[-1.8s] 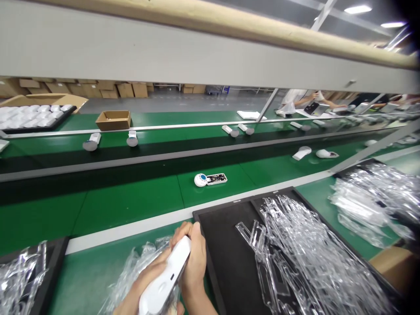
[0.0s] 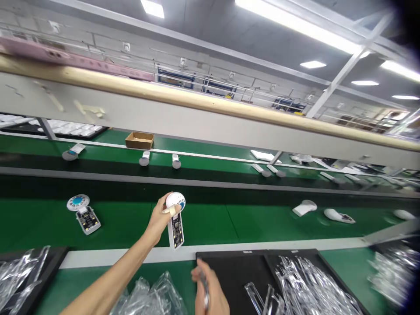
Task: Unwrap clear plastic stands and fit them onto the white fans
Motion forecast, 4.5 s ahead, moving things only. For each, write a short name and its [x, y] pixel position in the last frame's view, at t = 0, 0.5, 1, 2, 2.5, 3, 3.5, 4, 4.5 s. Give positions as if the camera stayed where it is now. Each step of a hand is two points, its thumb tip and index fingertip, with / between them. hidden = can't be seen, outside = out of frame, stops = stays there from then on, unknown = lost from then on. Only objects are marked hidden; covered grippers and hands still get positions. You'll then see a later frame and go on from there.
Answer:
white handheld fan: [175, 219] [139, 246] [133, 257] [137, 207] [110, 210] stops
clear plastic stand: [204, 287] [162, 244] [163, 261] [143, 214] [115, 217] stops
bunch of clear plastic wrappers: [150, 297] [150, 297] [150, 297] [150, 297] outside outside outside outside outside
left hand: [180, 205]/[173, 194] [157, 223]/[151, 215] [156, 243]/[157, 235] [142, 218]/[137, 220] [109, 294]/[112, 299] outside outside outside unknown
right hand: [199, 276]/[193, 258] [157, 253]/[169, 231] [174, 250]/[172, 237] [170, 275]/[165, 268] [180, 306]/[178, 314] outside outside [107, 305]/[110, 285] outside

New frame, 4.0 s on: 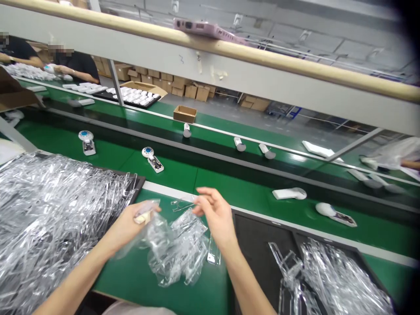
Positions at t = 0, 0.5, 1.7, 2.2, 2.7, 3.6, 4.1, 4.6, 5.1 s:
bunch of clear plastic wrappers: [150, 229] [164, 253] hidden [102, 264] [118, 259] [142, 251] [173, 226] [183, 227] [187, 230]
right hand: [195, 203]/[192, 198] [200, 247]/[194, 249] [163, 239]/[160, 235] [154, 236]/[160, 242] [163, 226]/[156, 235] [185, 246]/[178, 228] [182, 271]/[178, 274] [200, 235]/[196, 236] [199, 221]/[194, 224]

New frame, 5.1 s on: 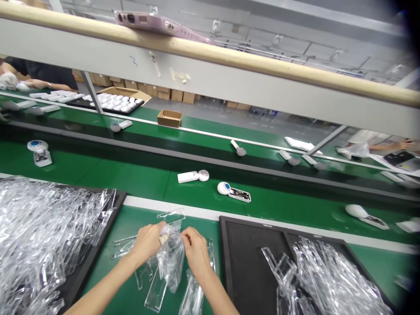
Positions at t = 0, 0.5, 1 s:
bunch of clear plastic wrappers: [169, 254] [137, 275] [140, 259]
left hand: [164, 233]/[164, 235] [158, 252]/[158, 213] [147, 230]/[149, 219]
right hand: [186, 236]/[181, 240] [185, 236]/[179, 246] [200, 269]/[196, 266]

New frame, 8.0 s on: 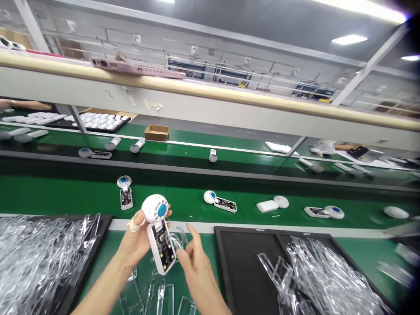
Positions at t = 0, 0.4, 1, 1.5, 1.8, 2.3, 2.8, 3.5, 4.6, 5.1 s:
white handheld fan: [159, 232] [162, 229] [166, 240] [160, 206] [146, 184] [118, 184] stops
white handheld fan: [220, 201] [220, 201] [220, 201] [220, 201] [220, 201] [184, 184] [186, 202] [178, 211] [169, 193] [148, 178]
white handheld fan: [272, 205] [272, 205] [272, 205] [272, 205] [272, 205] [272, 205] [272, 205] [272, 205] [272, 205] [196, 188]
clear plastic stand: [180, 241] [166, 245] [186, 235] [172, 211] [149, 189] [114, 189] stops
clear plastic stand: [167, 256] [167, 256] [167, 256] [167, 256] [160, 257] [198, 238] [188, 219] [190, 226] [176, 202] [153, 182]
left hand: [145, 210]/[158, 202] [148, 216]/[166, 205] [185, 237]/[180, 223] [169, 210]/[166, 206] [145, 185]/[136, 184] [181, 187]/[173, 187] [190, 193]/[181, 188] [183, 207]/[186, 206] [169, 192]/[167, 192] [197, 203]/[196, 188]
right hand: [185, 245]/[188, 226] [166, 251]/[177, 222] [201, 221]/[188, 228] [184, 213]/[175, 224] [166, 266]/[160, 254] [203, 235]/[199, 227] [187, 225]/[191, 209] [191, 234]/[191, 214] [197, 241]/[193, 249] unknown

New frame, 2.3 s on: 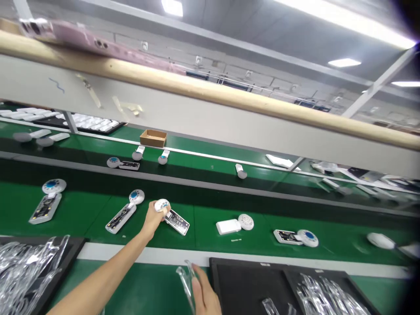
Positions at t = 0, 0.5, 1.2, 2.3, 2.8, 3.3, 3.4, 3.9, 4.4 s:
white handheld fan: [171, 216] hidden hidden [150, 228] [124, 203] stops
white handheld fan: [235, 225] [235, 225] [235, 225] [235, 225] [187, 217] [188, 236] [187, 265] [172, 291] [166, 270]
clear plastic stand: [187, 284] [173, 270] [171, 302] [159, 238] [129, 211] stops
clear plastic stand: outside outside outside outside outside [202, 290] [189, 268] [179, 278] [174, 281]
left hand: [172, 204]/[164, 203] [180, 223]/[170, 213] [169, 245]/[174, 237] [157, 212]/[155, 210] [190, 224]/[190, 205] [179, 207]/[182, 204] [171, 214]/[177, 214] [166, 226]/[173, 224] [179, 241]/[185, 239]
right hand: [194, 275]/[190, 260] [174, 265]/[181, 241] [178, 281]/[180, 249] [185, 288]/[179, 299] unknown

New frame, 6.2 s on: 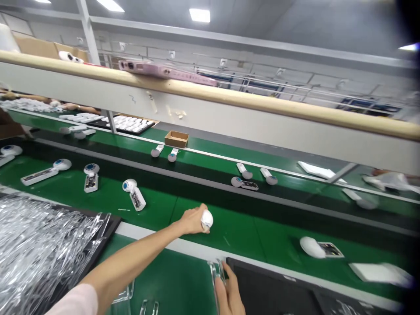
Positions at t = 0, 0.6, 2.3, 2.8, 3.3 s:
white handheld fan: [206, 220] [203, 241] [162, 195] [174, 201] [174, 201]
white handheld fan: [320, 249] [320, 249] [320, 249] [320, 249] [265, 238]
clear plastic stand: [217, 278] [204, 258] [166, 203] [176, 208] [176, 208]
clear plastic stand: [150, 308] [150, 308] [150, 308] [214, 313] outside
left hand: [210, 236]/[208, 213] [209, 222]/[200, 212] [165, 199]/[157, 192] [237, 224]/[225, 218] [248, 225]/[235, 208]
right hand: [219, 275]/[221, 263] [200, 254]/[210, 237] outside/[155, 300] unknown

